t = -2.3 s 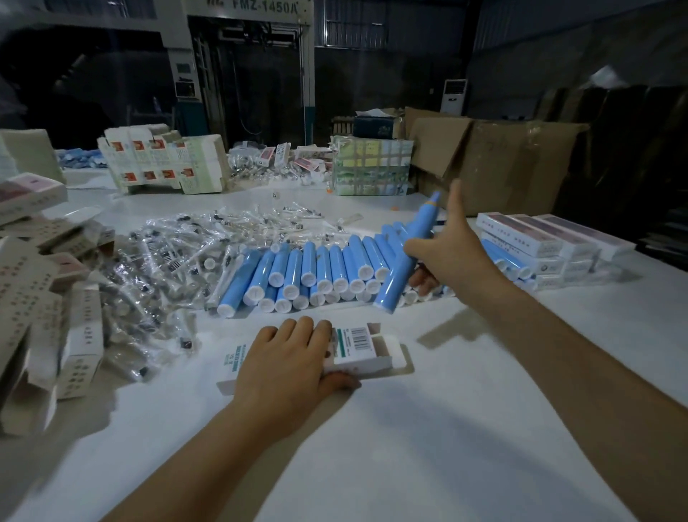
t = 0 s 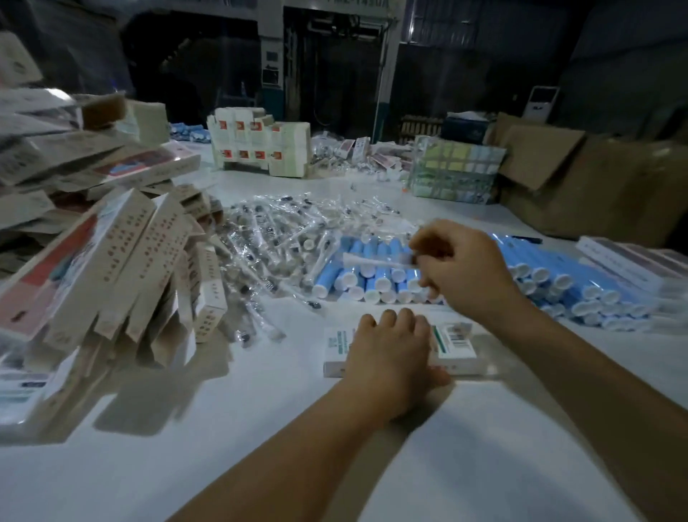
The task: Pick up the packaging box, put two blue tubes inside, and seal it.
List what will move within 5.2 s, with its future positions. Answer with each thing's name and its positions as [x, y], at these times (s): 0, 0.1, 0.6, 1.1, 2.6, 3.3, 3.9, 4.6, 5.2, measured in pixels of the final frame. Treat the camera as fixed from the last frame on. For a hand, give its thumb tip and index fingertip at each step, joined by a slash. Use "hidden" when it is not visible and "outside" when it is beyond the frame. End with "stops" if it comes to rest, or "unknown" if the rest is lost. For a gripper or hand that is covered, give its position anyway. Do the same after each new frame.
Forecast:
white printed packaging box: [400, 350] [400, 350] [410, 349] [402, 344] [416, 351] [419, 355] [417, 355] [412, 352] [410, 353]
clear-wrapped brush head: [378, 262] [471, 270] [505, 341] hidden hidden hidden hidden hidden hidden
left hand: [446, 367]/[414, 319] [445, 359]/[419, 314] [470, 371]/[429, 315] [460, 360]/[423, 306] [474, 361]/[434, 310] [474, 372]/[438, 330] [462, 383]/[433, 328] [462, 374]/[428, 321] [447, 383]/[425, 325]
right hand: [424, 256]/[410, 254] [512, 280]/[493, 267] [533, 345]/[510, 337] [522, 331]/[514, 314] [498, 326]/[465, 330] [491, 345]/[470, 326] [493, 350]/[477, 327] [488, 342]/[470, 331] [478, 343]/[473, 312]

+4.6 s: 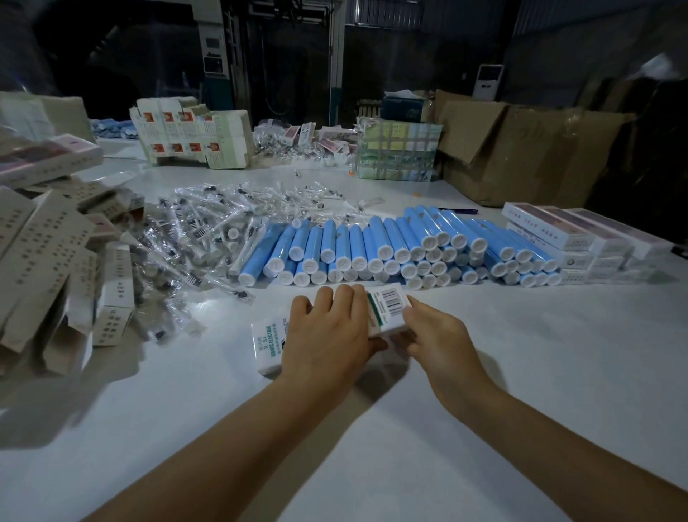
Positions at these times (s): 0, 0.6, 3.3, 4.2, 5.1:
white printed packaging box: [11, 221] [11, 221] [11, 221] [11, 221] outside
left hand: [381, 342]/[347, 296] [370, 353]/[345, 300] unknown
right hand: [402, 308]/[383, 299] [392, 310]/[390, 282] unknown

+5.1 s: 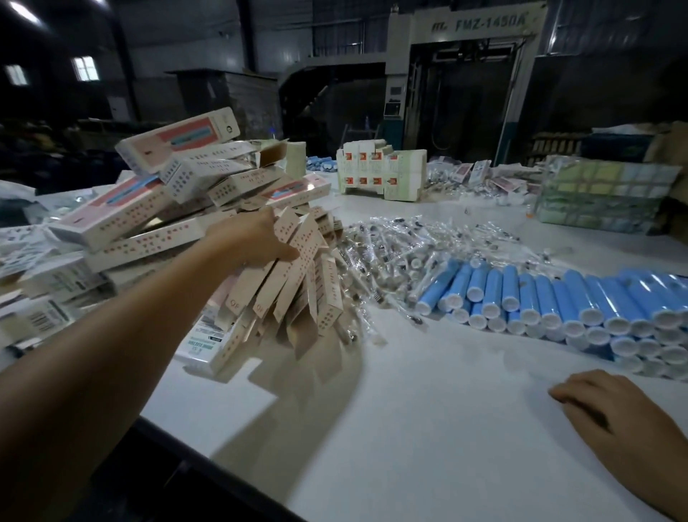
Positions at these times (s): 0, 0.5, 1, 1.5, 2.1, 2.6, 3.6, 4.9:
white printed packaging box: [258, 264] [580, 378] [633, 463] [562, 365] [537, 385] [520, 373] [535, 381] hidden
left hand: [296, 253]/[275, 227] [547, 380]/[617, 382] [614, 492]/[658, 457] [582, 377]/[548, 317] [593, 441]/[545, 349] [575, 404]/[555, 344] [589, 419]/[554, 343] unknown
right hand: [570, 416]/[549, 405] [599, 377]/[590, 392] [647, 360]/[611, 371] [651, 372]/[618, 371] [642, 316]/[643, 333] [580, 287]/[577, 290] outside unknown

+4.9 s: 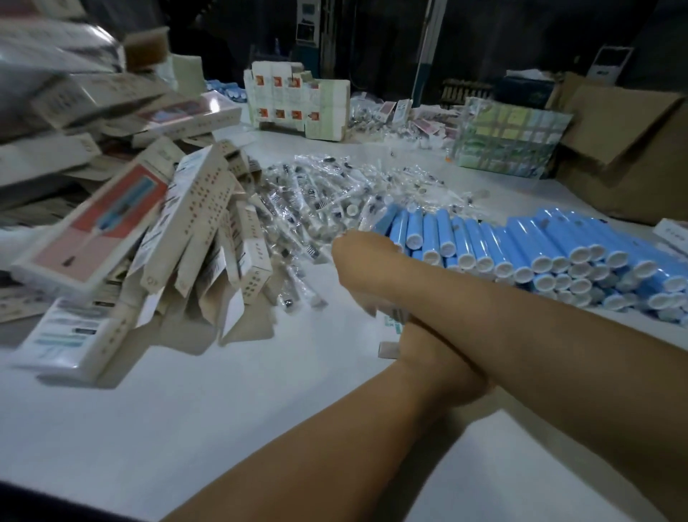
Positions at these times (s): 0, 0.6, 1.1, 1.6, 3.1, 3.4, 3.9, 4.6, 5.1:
white printed packaging box: hidden [456, 322] [470, 338] [460, 323] [484, 338] [502, 342] [495, 351] [503, 345] [504, 352]
clear-wrapped brush head: hidden [606, 304] [568, 333] hidden hidden hidden hidden hidden hidden

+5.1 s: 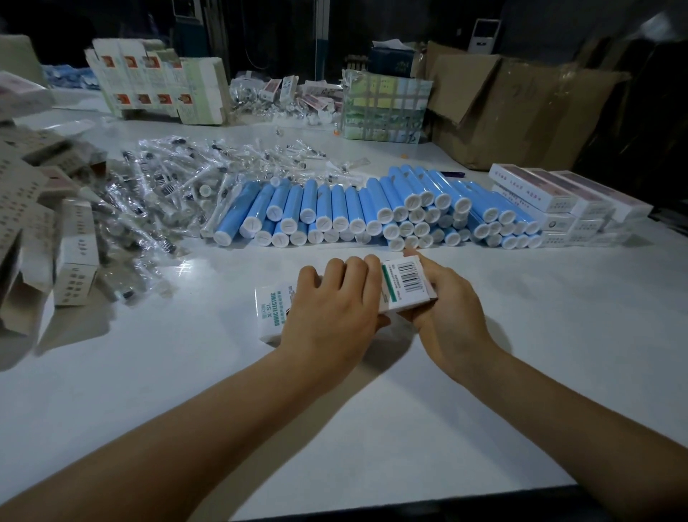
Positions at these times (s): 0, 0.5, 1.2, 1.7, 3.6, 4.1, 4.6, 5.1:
white printed packaging box: [344, 297] [329, 295] [330, 300] [342, 217] outside hidden hidden hidden
left hand: [378, 311]/[352, 259] [368, 305]/[339, 252] [366, 311]/[344, 261] [361, 228]/[344, 223] [342, 294]/[366, 283] [357, 310]/[381, 309] [321, 290]/[337, 288] outside
right hand: [414, 266]/[398, 244] [398, 271]/[382, 260] [388, 279]/[391, 246] [409, 250]/[393, 230] [677, 300]/[664, 287] [382, 302]/[373, 309] [383, 296]/[370, 304] [389, 305]/[370, 302]

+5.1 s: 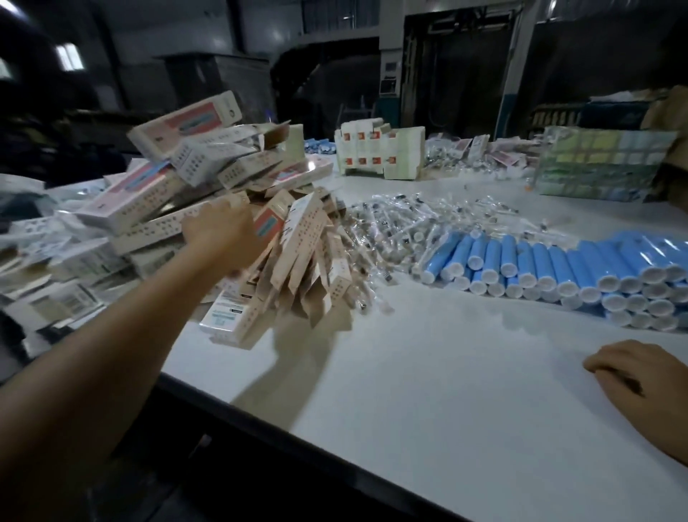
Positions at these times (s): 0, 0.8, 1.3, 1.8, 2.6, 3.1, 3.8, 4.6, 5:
white printed packaging box: [261, 229] [312, 166] [610, 335] [582, 342] [584, 352] [595, 354] [581, 338] hidden hidden
blue tube: hidden hidden hidden hidden outside outside [664, 354] hidden hidden
left hand: [272, 230]/[239, 222] [298, 204]/[274, 178] [598, 368]/[567, 296] [597, 366]/[565, 314] [627, 392]/[596, 334] [622, 384]/[600, 328] [604, 360]/[566, 312] unknown
right hand: [604, 384]/[582, 373] [604, 377]/[587, 377] outside/[653, 339] outside outside outside outside/[675, 346] [406, 265]/[402, 272] [362, 289]/[361, 283]

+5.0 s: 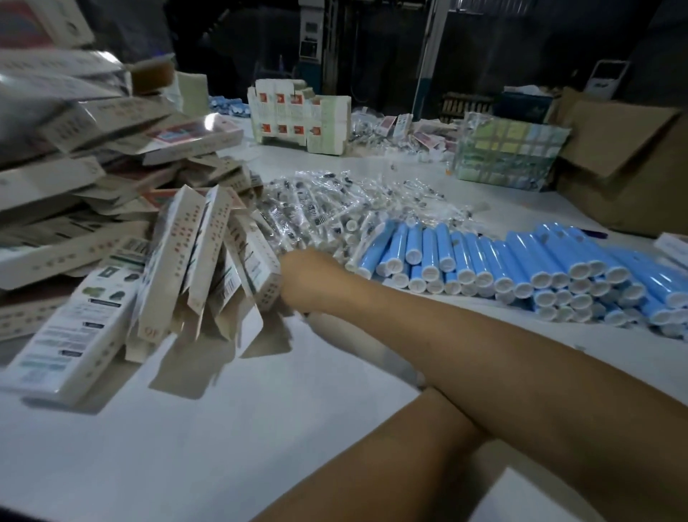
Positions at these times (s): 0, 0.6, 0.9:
clear-wrapped brush head: hidden [551, 267] [635, 350]
right hand: [285, 292]/[283, 284] [547, 256]/[542, 225] [663, 347]/[660, 328]

